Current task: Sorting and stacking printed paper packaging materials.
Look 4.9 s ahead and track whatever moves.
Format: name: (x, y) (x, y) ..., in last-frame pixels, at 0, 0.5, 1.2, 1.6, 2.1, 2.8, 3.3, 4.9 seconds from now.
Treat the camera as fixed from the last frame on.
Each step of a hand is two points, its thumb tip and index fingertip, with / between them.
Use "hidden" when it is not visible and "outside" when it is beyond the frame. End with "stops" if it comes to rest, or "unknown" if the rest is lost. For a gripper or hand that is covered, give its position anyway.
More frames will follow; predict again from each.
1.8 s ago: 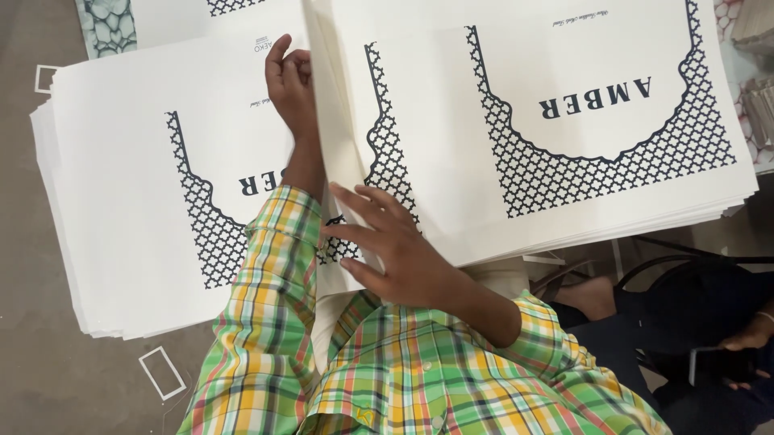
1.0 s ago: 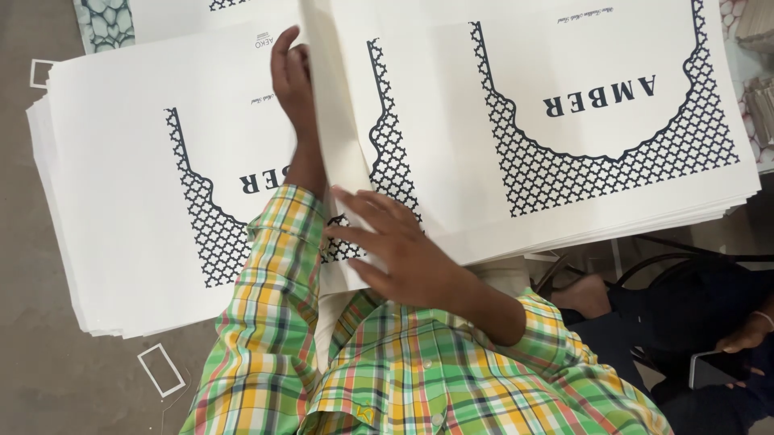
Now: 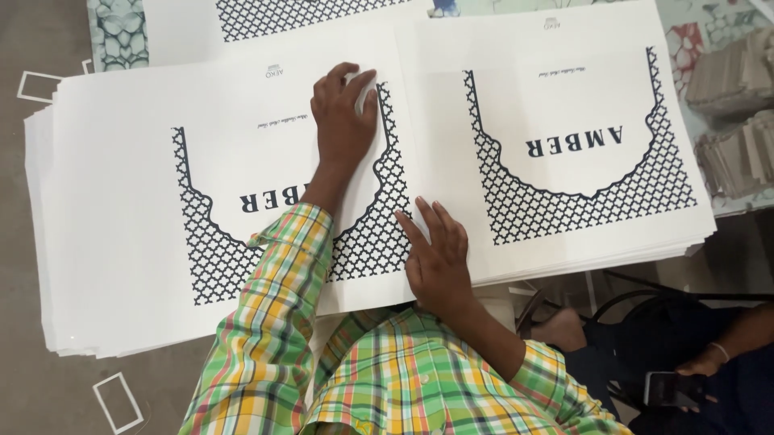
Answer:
left hand: (373, 96)/(372, 76) (369, 98)/(368, 78) (368, 99)/(366, 76) (381, 105)/(384, 85) (363, 96)/(366, 88) stops
right hand: (416, 254)/(401, 213) (411, 255)/(398, 217) (400, 259)/(397, 220) stops

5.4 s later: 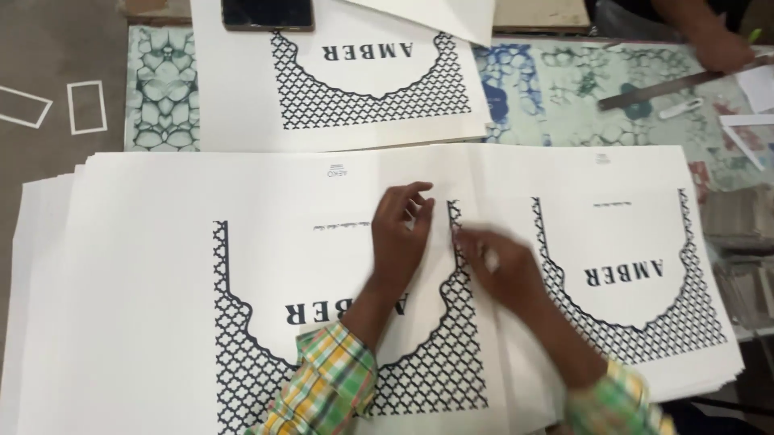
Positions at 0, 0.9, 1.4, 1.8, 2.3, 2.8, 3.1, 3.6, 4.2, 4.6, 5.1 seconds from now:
white AMBER printed sheet: hidden hidden (736, 173) (609, 255) (594, 258) (594, 256) (586, 262) (580, 263) (578, 263) (574, 264) (566, 261)
left hand: (432, 203)/(429, 186) (433, 194)/(433, 182) (457, 222)/(456, 192) (444, 229)/(443, 197) (439, 229)/(436, 198) (437, 231)/(439, 194) (429, 221)/(430, 188) (439, 225)/(437, 196) (443, 227)/(437, 196) stops

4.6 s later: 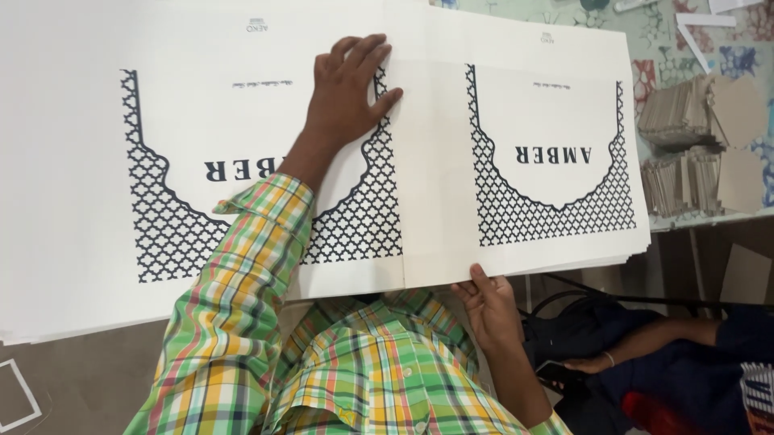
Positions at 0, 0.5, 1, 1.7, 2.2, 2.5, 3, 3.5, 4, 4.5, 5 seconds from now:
left hand: (396, 95)/(385, 49) (397, 95)/(385, 48) (395, 94)/(384, 48) (394, 93)/(383, 47) (390, 96)/(379, 50) (391, 97)/(381, 51) (389, 95)/(381, 49) (385, 93)/(378, 53) (388, 91)/(378, 52) (389, 89)/(388, 45) (388, 62)/(377, 19)
right hand: (477, 266)/(468, 262) (475, 264)/(468, 272) (474, 262)/(466, 269) (470, 277)/(463, 289) (414, 288)/(415, 271) (413, 287)/(409, 272) (423, 289)/(423, 283) (481, 261)/(489, 251) (409, 272)/(404, 238) (404, 276)/(401, 238) (402, 279)/(401, 241)

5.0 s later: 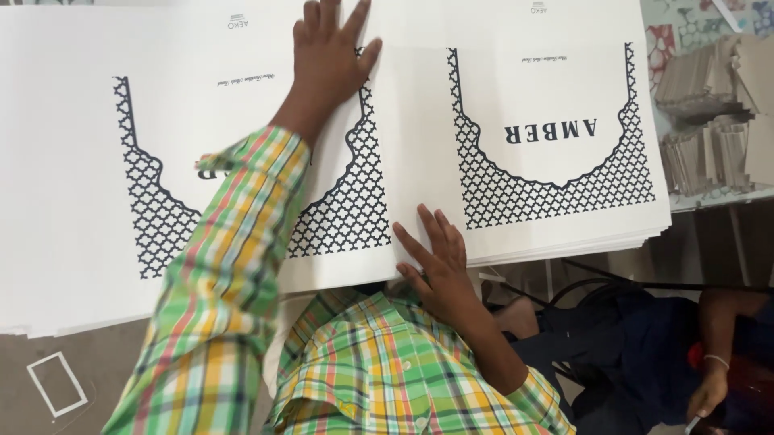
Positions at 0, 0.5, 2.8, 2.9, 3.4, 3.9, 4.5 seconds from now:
white AMBER printed sheet: hidden hidden hidden (202, 40) (224, 146) (196, 145) (208, 144)
left hand: (376, 45)/(362, 1) (388, 139)/(349, 71) unknown
right hand: (400, 266)/(396, 228) (399, 266)/(402, 221) (494, 198)/(479, 195) (479, 197)/(466, 183) (388, 206)/(402, 162) (375, 209)/(389, 164) (376, 203)/(389, 157)

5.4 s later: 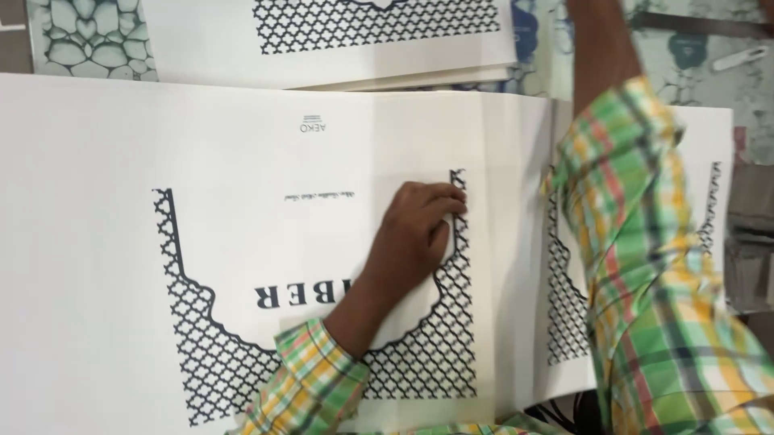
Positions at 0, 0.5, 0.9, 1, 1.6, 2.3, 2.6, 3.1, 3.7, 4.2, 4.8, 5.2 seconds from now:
white AMBER printed sheet: hidden hidden hidden (566, 37) (631, 234) (590, 247) (590, 246) (589, 244) (587, 246) (590, 247) (589, 245) (599, 278)
left hand: (442, 222)/(459, 212) (447, 216)/(464, 208) (450, 213)/(462, 200) (453, 210)/(462, 187) (449, 216)/(449, 174) (433, 215)/(443, 182) (448, 219)/(455, 181) (453, 221)/(451, 176) (449, 216)/(449, 173) (451, 215)/(451, 173) stops

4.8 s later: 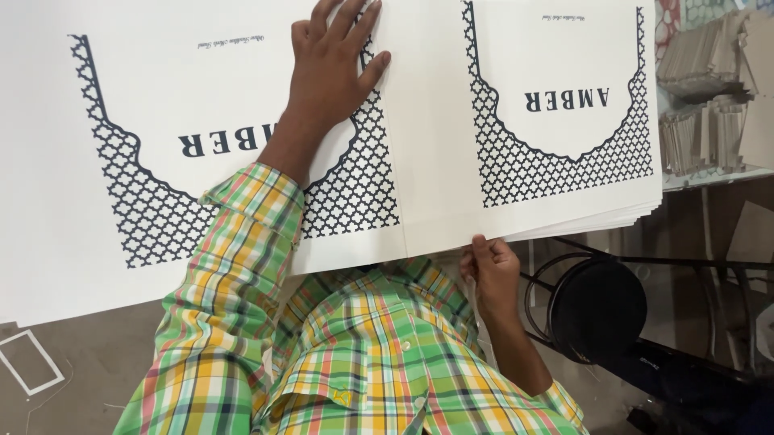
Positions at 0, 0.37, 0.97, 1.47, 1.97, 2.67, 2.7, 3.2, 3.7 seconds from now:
left hand: (385, 58)/(373, 6) (383, 58)/(373, 6) (379, 57)/(368, 4) (380, 56)/(373, 2) (381, 0)/outside outside outside (376, 27)/outside (382, 229)/(358, 160)
right hand: (480, 238)/(474, 251) (424, 254)/(437, 239) (403, 257)/(405, 233) (401, 257)/(403, 232) (402, 254)/(403, 228) (402, 254)/(403, 229) (402, 253)/(404, 229) (401, 254)/(403, 231) (399, 230)/(414, 188)

